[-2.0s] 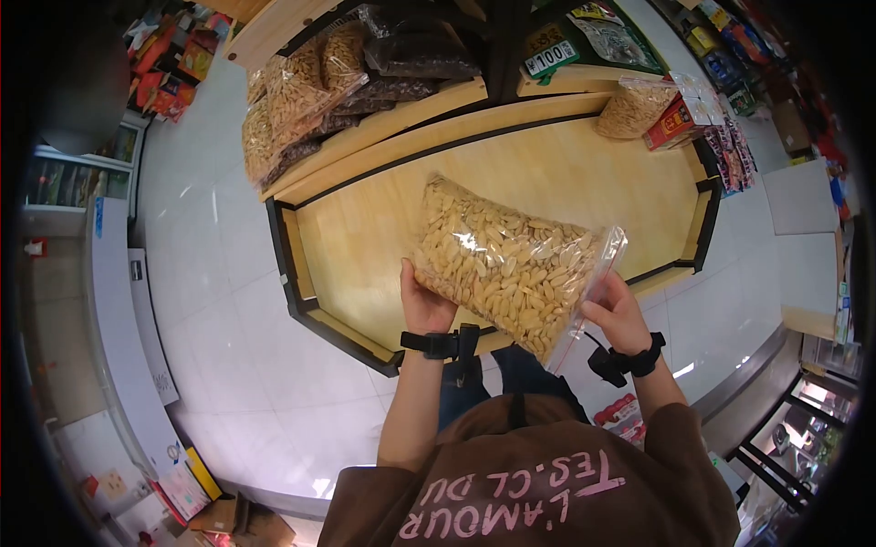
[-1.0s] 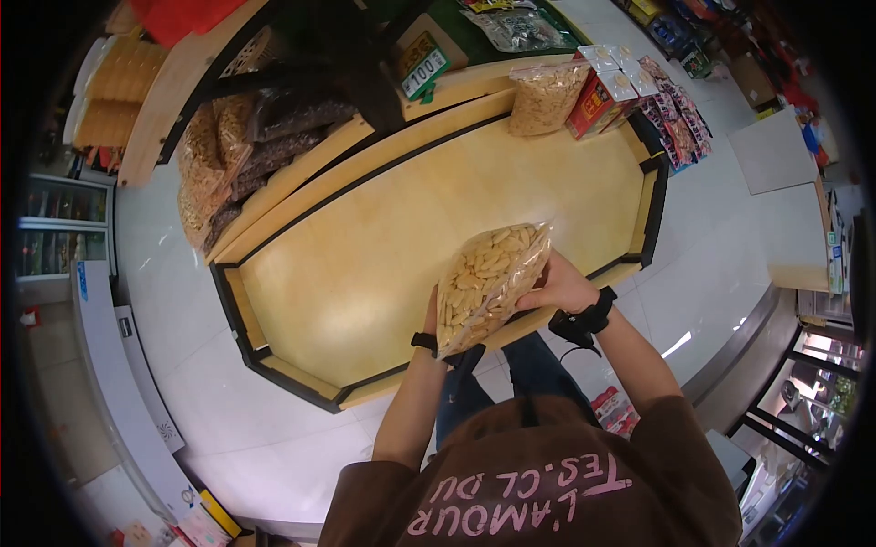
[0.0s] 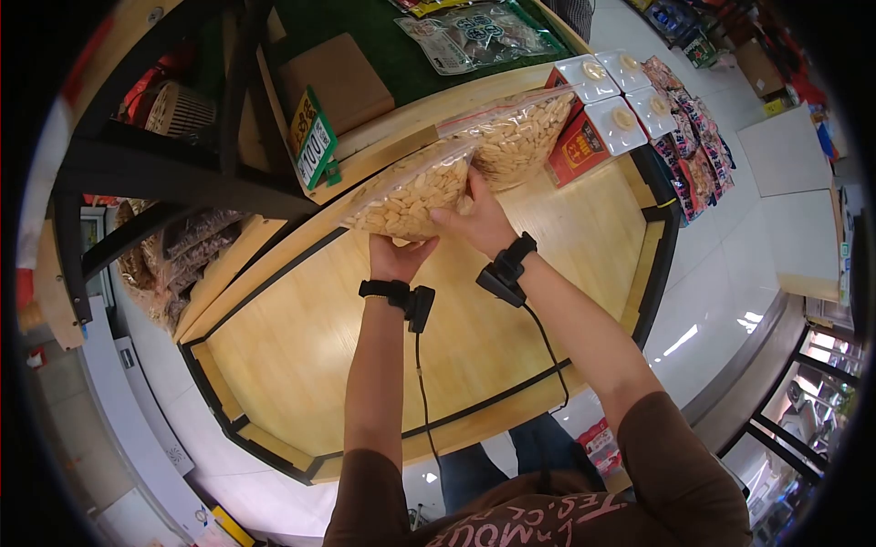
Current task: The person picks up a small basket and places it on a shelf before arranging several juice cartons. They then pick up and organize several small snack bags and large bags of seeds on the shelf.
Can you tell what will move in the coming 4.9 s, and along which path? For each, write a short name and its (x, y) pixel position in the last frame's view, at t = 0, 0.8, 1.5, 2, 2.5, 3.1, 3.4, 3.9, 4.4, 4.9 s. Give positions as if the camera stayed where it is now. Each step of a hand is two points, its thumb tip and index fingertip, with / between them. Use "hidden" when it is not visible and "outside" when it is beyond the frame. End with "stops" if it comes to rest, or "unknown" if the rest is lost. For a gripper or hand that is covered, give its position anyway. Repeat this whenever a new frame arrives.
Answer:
clear bag of pale seeds: (411, 196) (397, 184) (398, 180) (415, 195) stops
left hand: (379, 211)/(402, 207) (383, 208)/(386, 211) (393, 206)/(382, 214) (402, 229)/(376, 210) (396, 339)/(393, 317) (334, 491)/(341, 475) (291, 495)/(298, 481) (206, 480)/(211, 469) (140, 398)/(147, 388) (151, 346)/(157, 338)
right hand: (432, 213)/(451, 163) (429, 206)/(453, 162) (444, 203)/(462, 175) (435, 251)/(432, 212) (411, 322)/(413, 297) (338, 467)/(340, 452) (307, 489)/(309, 476) (223, 450)/(226, 438) (149, 346)/(160, 335) (157, 341)/(166, 333)

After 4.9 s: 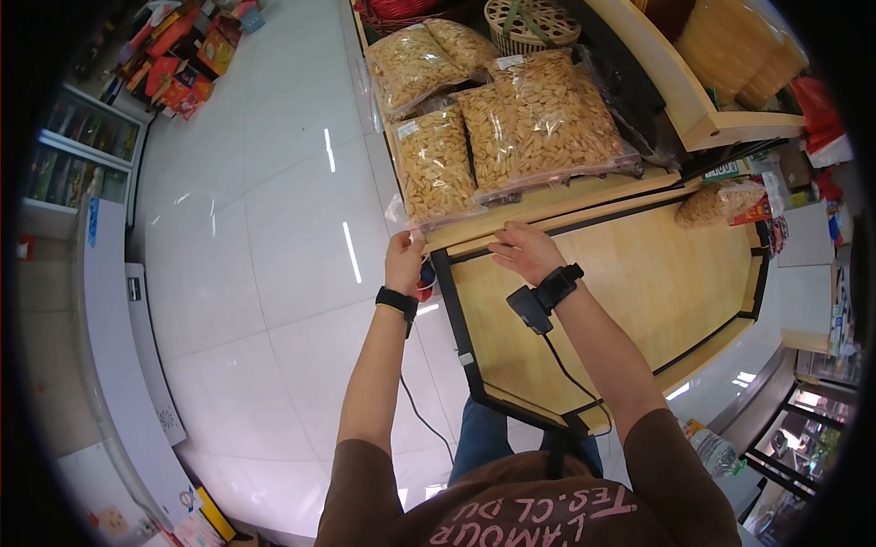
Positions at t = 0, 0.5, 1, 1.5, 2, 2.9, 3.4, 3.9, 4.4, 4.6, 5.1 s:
clear bag of pale seeds: (547, 116) (547, 116) (548, 119) (588, 260) (550, 337) (491, 255) (480, 264) stops
clear bag of pale seeds: (411, 68) (411, 68) (411, 68) (411, 68) (411, 68) (411, 68) (411, 68) (409, 66) (409, 63) (404, 61) (384, 62)
left hand: (421, 235)/(411, 232) (461, 220)/(460, 217) (521, 169)/(516, 169) (513, 233)/(534, 227) (523, 346)/(529, 336) (454, 262)/(465, 259) (396, 223)/(400, 221) (395, 98)/(395, 107) (403, 102)/(402, 108) (388, 89)/(392, 91) (363, 93)/(358, 97)
right hand: (509, 225)/(505, 223) (575, 165)/(568, 169) (578, 166)/(577, 163) (639, 313)/(640, 312) (586, 357)/(581, 348) (501, 250)/(500, 250) (506, 257)/(511, 260) (461, 78)/(456, 82) (429, 78)/(435, 86) (427, 77)/(430, 89) (405, 66)/(401, 72)

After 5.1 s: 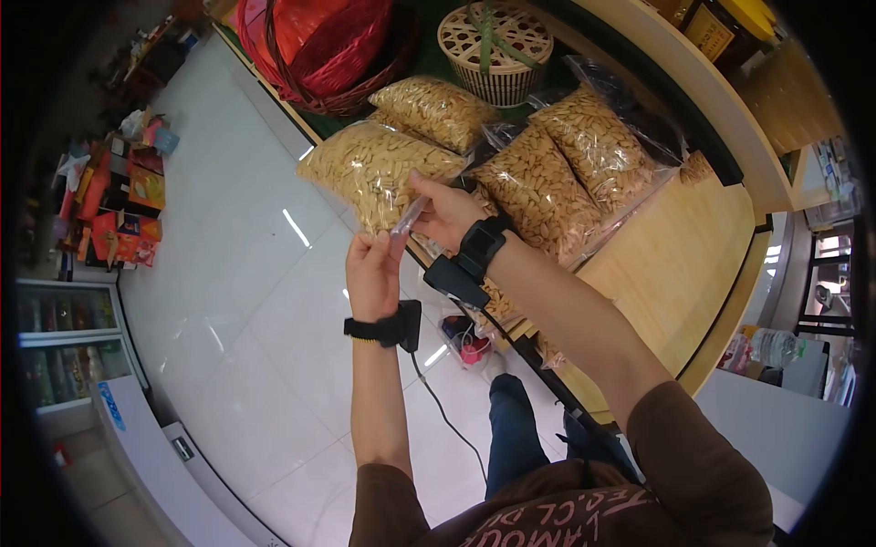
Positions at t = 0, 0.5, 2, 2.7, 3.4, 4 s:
clear bag of pale seeds: (376, 171) (501, 302) (690, 352) (637, 271) (628, 276) (637, 273)
left hand: (383, 232)/(379, 240) (563, 437)/(554, 416) (685, 393)/(686, 394) (646, 327)/(637, 319) (622, 373)/(607, 363) (591, 421)/(586, 405)
right hand: (415, 174)/(406, 177) (615, 307)/(584, 286) (721, 343)/(710, 334) (659, 276)/(657, 251) (642, 319)/(645, 285) (620, 399)/(619, 374)

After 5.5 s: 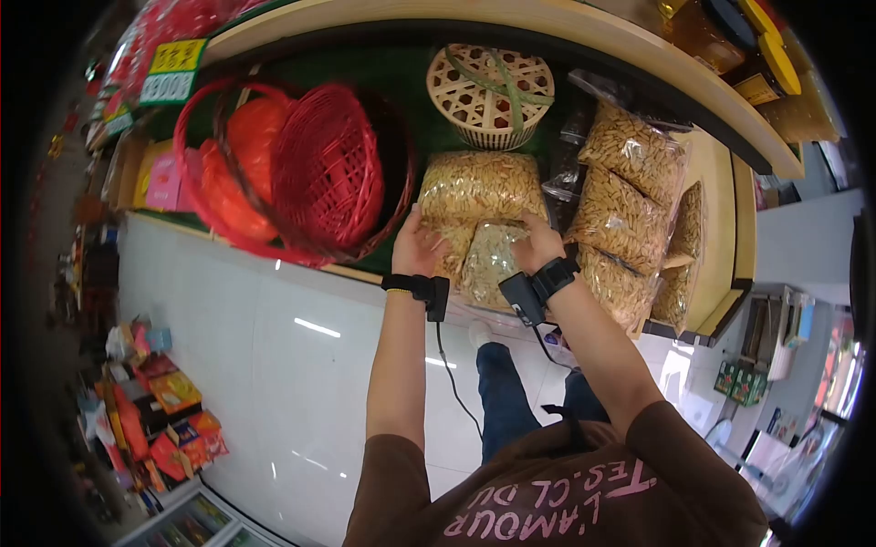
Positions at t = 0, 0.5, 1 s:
left hand: (414, 207)/(420, 214) (431, 196)/(432, 199) (419, 223)/(425, 217)
right hand: (515, 219)/(523, 215) (541, 197)/(532, 203) (539, 216)/(534, 211)

